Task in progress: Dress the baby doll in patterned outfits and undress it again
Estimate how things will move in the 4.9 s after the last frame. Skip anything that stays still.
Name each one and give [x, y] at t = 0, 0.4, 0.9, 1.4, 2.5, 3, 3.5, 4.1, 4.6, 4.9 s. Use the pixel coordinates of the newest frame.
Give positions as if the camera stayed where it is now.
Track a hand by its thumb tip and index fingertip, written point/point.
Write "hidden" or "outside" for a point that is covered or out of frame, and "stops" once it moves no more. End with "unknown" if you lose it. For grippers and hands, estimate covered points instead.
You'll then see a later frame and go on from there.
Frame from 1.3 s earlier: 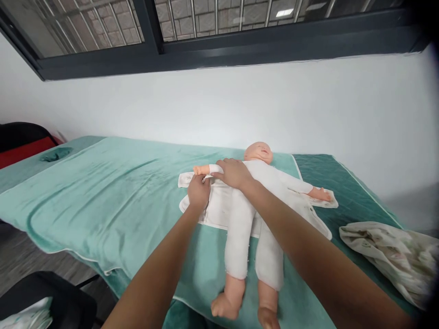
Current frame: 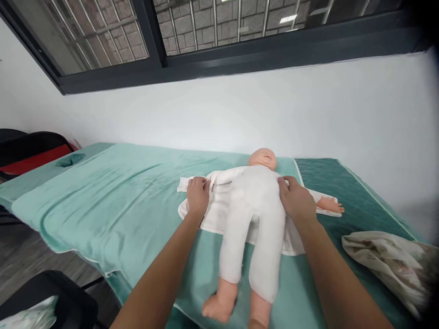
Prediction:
baby doll: [256, 206] [254, 203] [247, 203] [248, 206] [232, 196] [231, 190] [233, 190] [234, 205] stops
white patterned baby shirt: [219, 207] [217, 207] [221, 198] [234, 206] [268, 211] [271, 208] [263, 205] [253, 200] [246, 195] [245, 195]
left hand: [208, 182]/[207, 183] [217, 177]/[215, 179] [240, 163]/[236, 167] [256, 161]/[254, 162] [280, 179]/[288, 176] [274, 181]/[279, 180] [275, 186]/[276, 180] [264, 181]/[268, 170] [262, 171]/[257, 163] [251, 166]/[253, 163]
right hand: [282, 178]/[284, 178] [278, 178]/[279, 176] [264, 184]/[263, 175] [265, 184]/[263, 174] [290, 192]/[294, 199] [320, 179]/[327, 188] unknown

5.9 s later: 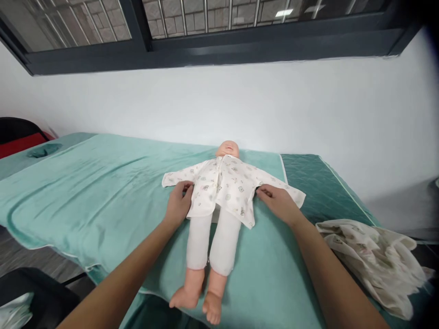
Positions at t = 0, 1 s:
left hand: [193, 186]/[196, 185] [205, 172]/[211, 174]

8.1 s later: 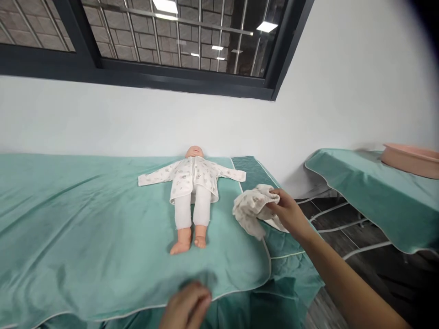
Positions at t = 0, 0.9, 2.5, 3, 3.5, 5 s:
white patterned baby pants: [254, 208] [150, 222] [163, 263] [173, 263] [180, 253] [194, 246]
left hand: [212, 296]/[215, 295] [141, 170]/[150, 173] [170, 222]/[185, 207] [182, 253]/[195, 234] [186, 231]/[197, 220] [201, 221]/[203, 214]
right hand: [266, 199]/[267, 197] [165, 232]/[176, 200] unknown

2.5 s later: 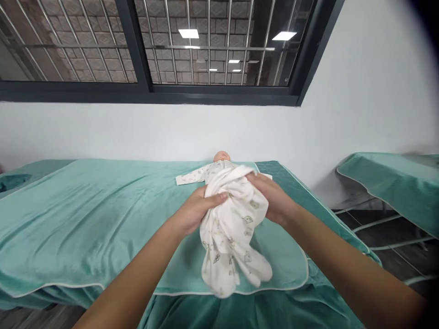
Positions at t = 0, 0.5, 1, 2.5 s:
baby doll: [221, 161] [221, 161] [221, 161] [228, 188]
left hand: [231, 198]/[234, 192] [236, 226]/[240, 217] [234, 213]/[239, 208] [241, 209]/[240, 205]

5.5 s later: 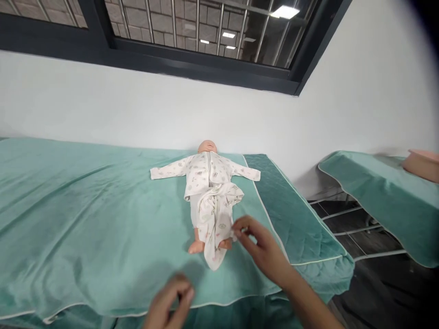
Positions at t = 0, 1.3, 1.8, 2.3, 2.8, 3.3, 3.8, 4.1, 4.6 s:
white patterned baby pants: [217, 218] [217, 214] [217, 217] [215, 215] [215, 221] [218, 218] [217, 231] [218, 239] [217, 242]
left hand: [190, 272]/[194, 277] [201, 195]/[202, 196] [199, 194]/[199, 199] [207, 204]/[205, 194] [202, 204]/[195, 205] [207, 207]/[207, 212] [205, 241]/[205, 254] [205, 254]/[198, 261] [201, 251]/[199, 252]
right hand: [238, 231]/[236, 235] [210, 192]/[210, 192] [206, 195]/[198, 196] [210, 186]/[201, 187] [213, 218]/[202, 213] [212, 201]/[203, 202] [211, 212]/[208, 209] [214, 216]/[208, 214] [212, 224]/[210, 220]

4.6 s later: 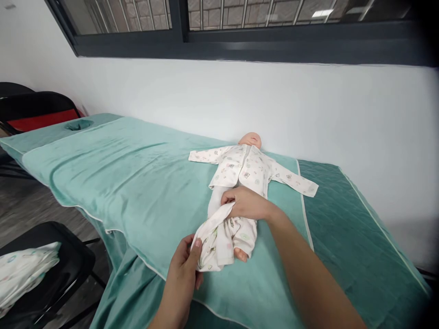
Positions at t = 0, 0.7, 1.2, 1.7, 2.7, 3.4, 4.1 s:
white patterned baby pants: [224, 238] [222, 239] [226, 234] [229, 228] [224, 222] [218, 224] [221, 224]
left hand: [203, 237]/[205, 238] [205, 232]/[204, 257] [213, 221]/[214, 243] [213, 211]/[213, 234] [211, 188]/[208, 193] [210, 194]/[208, 204] [208, 226]/[211, 229]
right hand: [224, 216]/[224, 211] [223, 217]/[225, 211] [226, 209]/[227, 206] [225, 203]/[232, 203] [226, 198]/[222, 193] [224, 214]/[220, 195] [231, 196]/[232, 196]

